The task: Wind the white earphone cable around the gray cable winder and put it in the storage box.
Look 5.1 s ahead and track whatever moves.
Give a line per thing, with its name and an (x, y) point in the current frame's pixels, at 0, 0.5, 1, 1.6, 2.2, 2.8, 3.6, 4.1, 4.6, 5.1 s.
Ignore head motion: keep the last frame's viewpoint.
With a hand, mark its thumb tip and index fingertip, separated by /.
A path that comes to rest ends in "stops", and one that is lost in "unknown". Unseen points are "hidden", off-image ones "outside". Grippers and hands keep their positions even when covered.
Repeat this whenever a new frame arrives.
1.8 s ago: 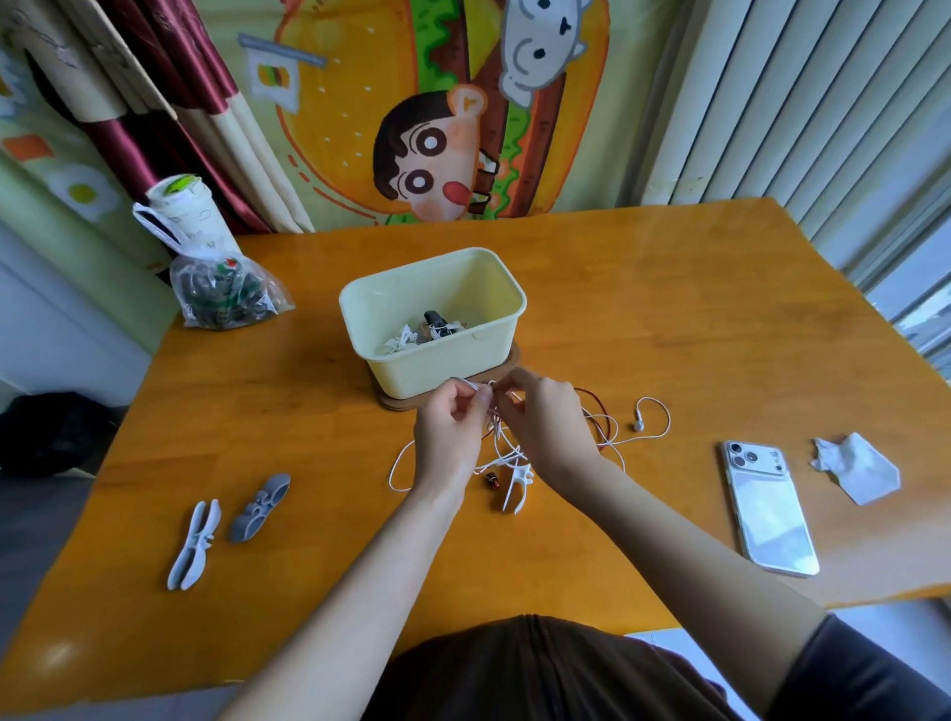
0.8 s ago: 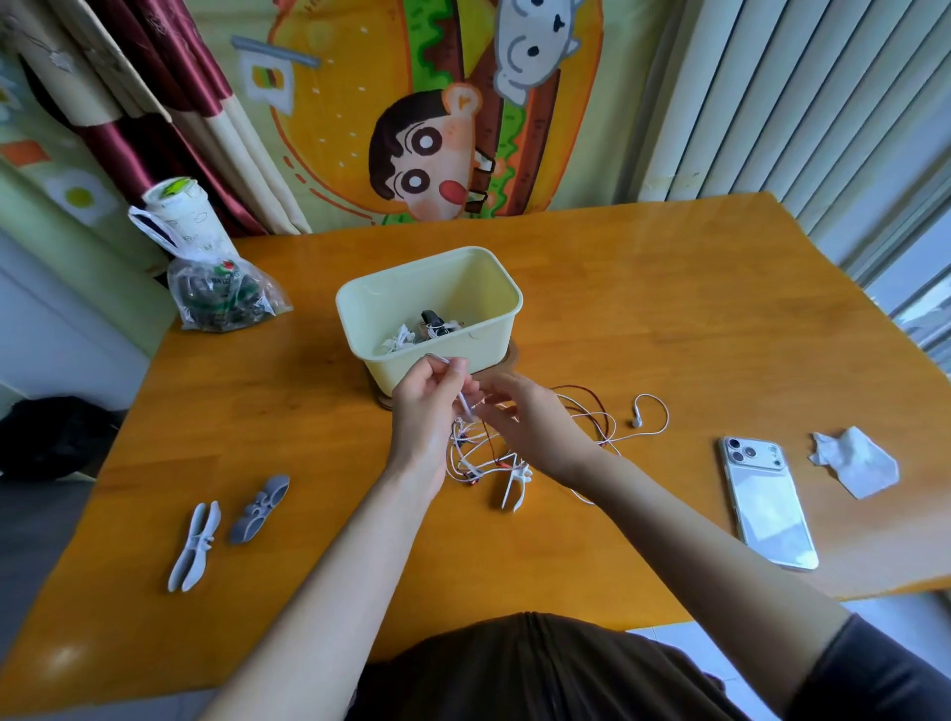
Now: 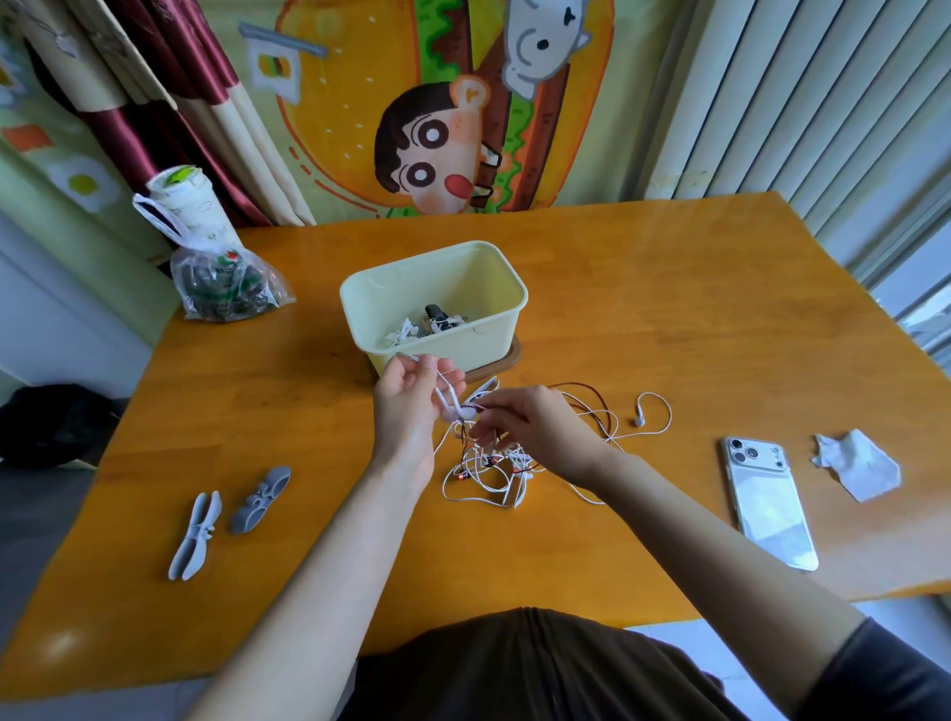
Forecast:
white earphones: (458, 407) (467, 405) (459, 424) (457, 389) (479, 403) (420, 432) (419, 467) (424, 468) (448, 446) (451, 434)
tangle of red and white earphones: (517, 456) (514, 459) (521, 453) (525, 471) (525, 471) (525, 471) (545, 477) (608, 472) stops
white cable winder: (516, 480) (516, 480) (521, 461) hidden hidden hidden (517, 470) (580, 441) stops
left hand: (428, 357)/(439, 362) (456, 354)/(465, 360) (459, 370)/(466, 381) (434, 382)/(452, 395) (483, 396)/(492, 382) (361, 448)/(382, 453) (381, 388)/(406, 401) (420, 416)/(430, 390) (431, 360)/(457, 378) (433, 388)/(455, 392)
right hand: (486, 408)/(471, 423) (506, 394)/(495, 378) (526, 361)/(514, 369) (511, 389)/(518, 410) (487, 375)/(510, 397) (571, 377)/(588, 392) (556, 405)/(564, 426) (525, 303)/(535, 310) (544, 381)/(551, 400) (580, 223)/(576, 251)

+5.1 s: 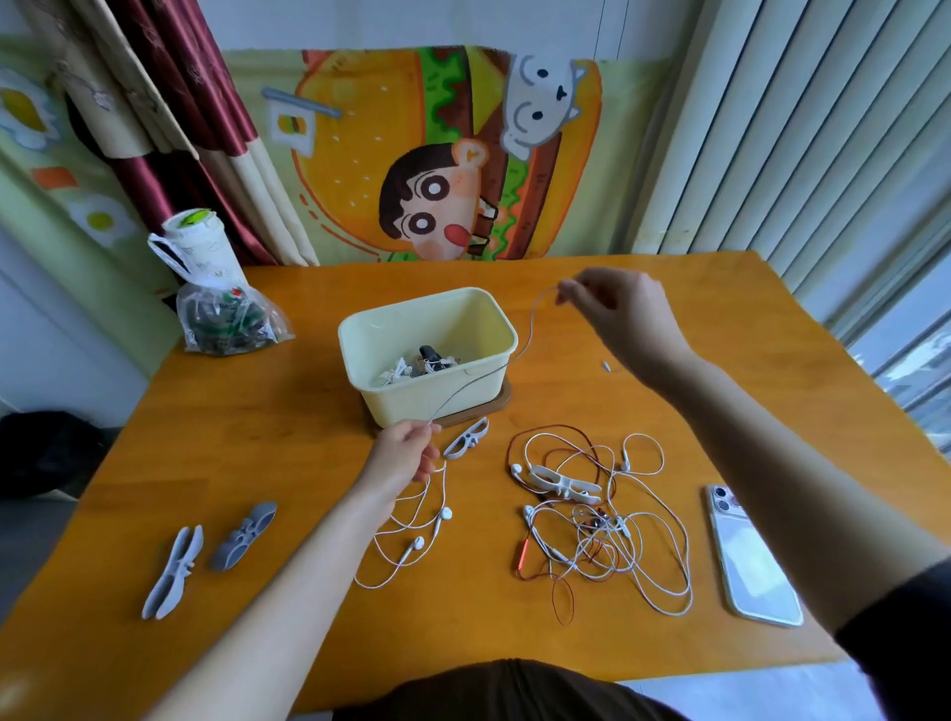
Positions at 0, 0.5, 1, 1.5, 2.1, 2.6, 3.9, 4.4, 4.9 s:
white earphones: (437, 473) (426, 518) (424, 520) (487, 427) (490, 427) (457, 492) (475, 464) (413, 496) (395, 523)
left hand: (422, 427)/(443, 431) (497, 432)/(516, 443) (464, 469)/(479, 481) (476, 437)/(490, 457) (472, 440)/(485, 460) (457, 463)/(471, 484) (472, 464)/(478, 491) (364, 501)/(359, 491) (269, 552)/(244, 529)
right hand: (563, 279)/(559, 303) (527, 448)/(515, 391) (538, 414)/(535, 428) (598, 337)/(562, 310) (546, 373)/(531, 381) (575, 390)/(577, 362) (475, 457)/(479, 473) (432, 471)/(426, 488) (402, 506)/(402, 518)

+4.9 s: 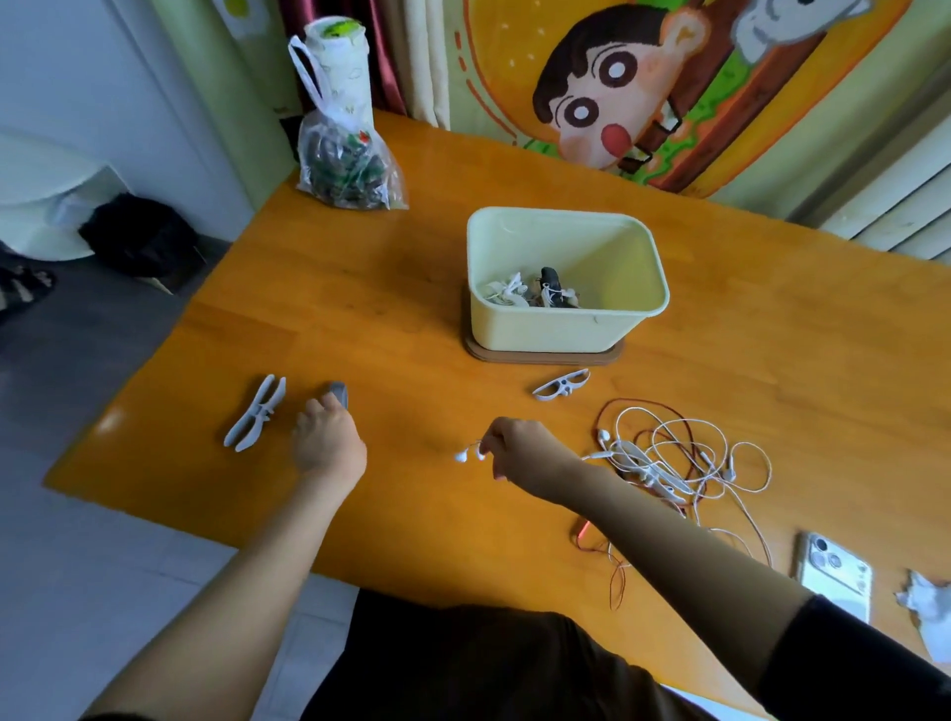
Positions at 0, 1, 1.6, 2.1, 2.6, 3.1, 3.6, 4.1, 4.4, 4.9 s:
white earphones: (474, 452) (523, 427) (527, 431) (535, 437) (549, 431) (541, 425) (534, 415) (539, 417) (542, 415) (554, 414)
dark gray cable winder: (333, 398) (529, 430) (549, 435) (554, 432) (573, 438) (570, 438) (556, 437) (556, 444) (556, 440) (548, 439)
left hand: (343, 427)/(324, 396) (528, 448)/(527, 444) (551, 459)/(559, 452) (555, 460)/(555, 438) (555, 443)/(567, 435) (549, 436)/(554, 440) (544, 430)/(540, 436) (542, 426)/(554, 428) (542, 426)/(554, 426) (531, 418)/(551, 415)
right hand: (487, 439)/(481, 448) (532, 432)/(529, 453) (544, 431)/(543, 451) (559, 439)/(557, 441) (566, 439)/(566, 444) (564, 438)/(568, 446) (556, 424)/(560, 424) (561, 427)/(558, 442) (561, 424)/(557, 441) (552, 431)/(551, 441)

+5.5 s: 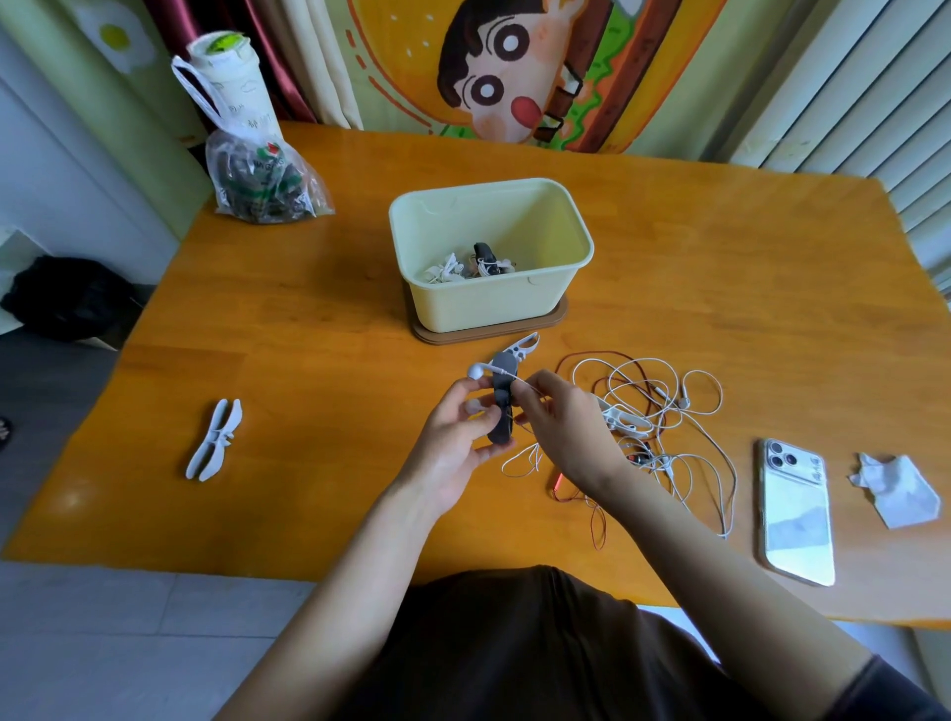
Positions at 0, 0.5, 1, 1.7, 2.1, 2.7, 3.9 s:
white earphones: (492, 373) (489, 396) (493, 397) (491, 424) (498, 413) (494, 401) (499, 407)
left hand: (502, 409)/(506, 383) (483, 374)/(499, 383) (485, 380)/(501, 389) (484, 408)/(492, 405) (478, 395)/(479, 388) (487, 386)/(495, 387) (503, 408)/(502, 398)
right hand: (515, 379)/(515, 397) (501, 403)/(503, 412) (513, 391)/(517, 408) (511, 418)/(516, 435) (515, 410)/(515, 434) (507, 407)/(503, 406) (516, 411)/(514, 421)

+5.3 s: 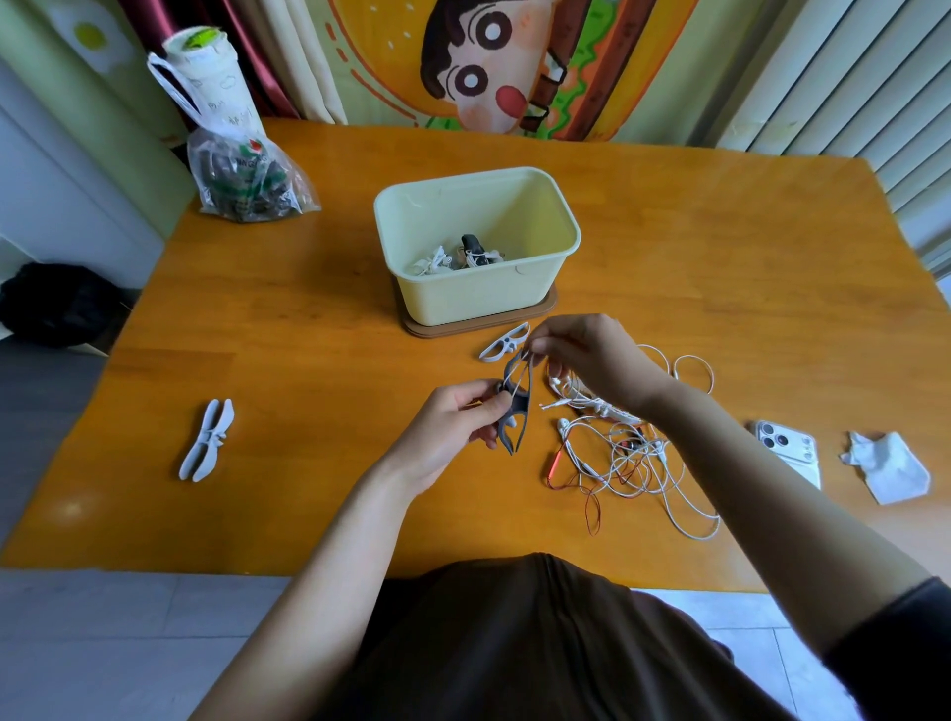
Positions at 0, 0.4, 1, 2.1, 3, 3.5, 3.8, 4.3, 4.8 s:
white earphones: (514, 388) (492, 373) (486, 372) (530, 405) (556, 377) (557, 343) (538, 330) (516, 330) (542, 389)
dark gray cable winder: (514, 401) (487, 373) (483, 367) (529, 409) (554, 383) (559, 341) (535, 327) (513, 328) (535, 391)
left hand: (512, 399)/(526, 396) (481, 373)/(495, 369) (473, 374)/(490, 361) (518, 398)/(535, 385) (551, 374)/(565, 370) (553, 342)/(560, 323) (535, 330)/(542, 306) (503, 326)/(504, 320) (531, 377)/(541, 361)
right hand: (531, 340)/(530, 362) (509, 375)/(513, 407) (509, 401)/(498, 426) (548, 353)/(552, 364) (576, 321)/(575, 334) (577, 333)/(578, 358) (568, 341)/(561, 367) (552, 364)/(546, 375) (565, 358)/(564, 361)

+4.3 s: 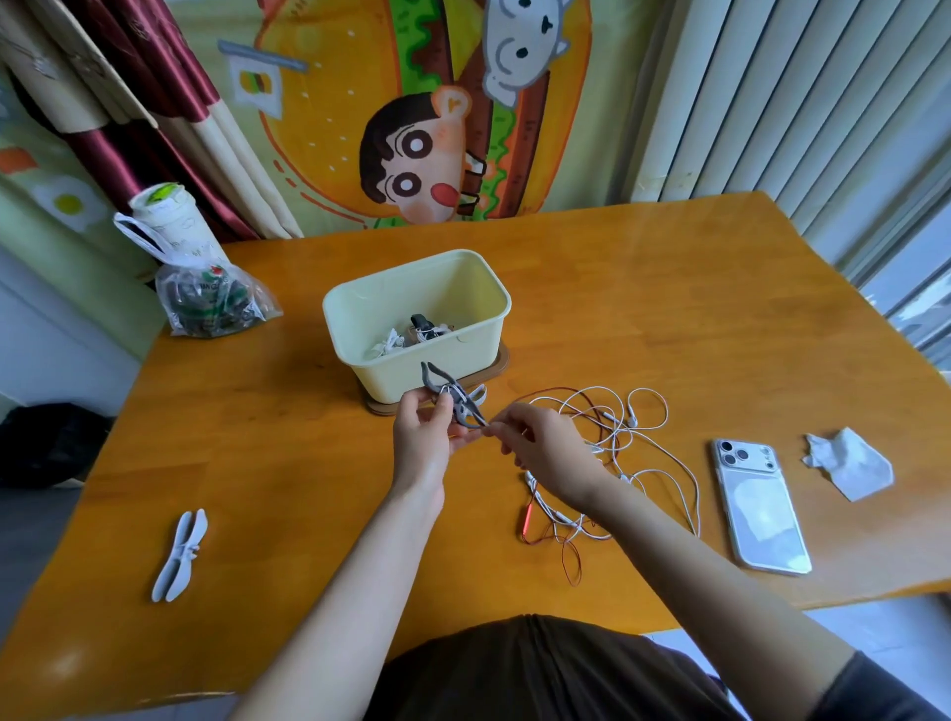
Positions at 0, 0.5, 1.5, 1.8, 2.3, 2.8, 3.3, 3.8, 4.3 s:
white earphones: (455, 395) (489, 446) (491, 442) (482, 418) (454, 400) (463, 438) (486, 467) (490, 458) (488, 404)
dark gray cable winder: (453, 394) (484, 449) (491, 447) (479, 418) (451, 396) (464, 437) (484, 473) (485, 464) (486, 404)
left hand: (443, 394)/(445, 388) (479, 436)/(486, 420) (483, 434)/(507, 435) (471, 414)/(485, 394) (443, 398)/(456, 383) (455, 424)/(466, 410) (483, 450)/(497, 442) (483, 447)/(501, 426) (480, 407)/(499, 388)
right hand: (491, 421)/(490, 432) (501, 413)/(504, 416) (509, 386)/(507, 400) (499, 401)/(500, 424) (487, 429)/(478, 450) (488, 441)/(482, 452) (505, 434)/(503, 435) (502, 420)/(513, 423) (510, 399)/(506, 418)

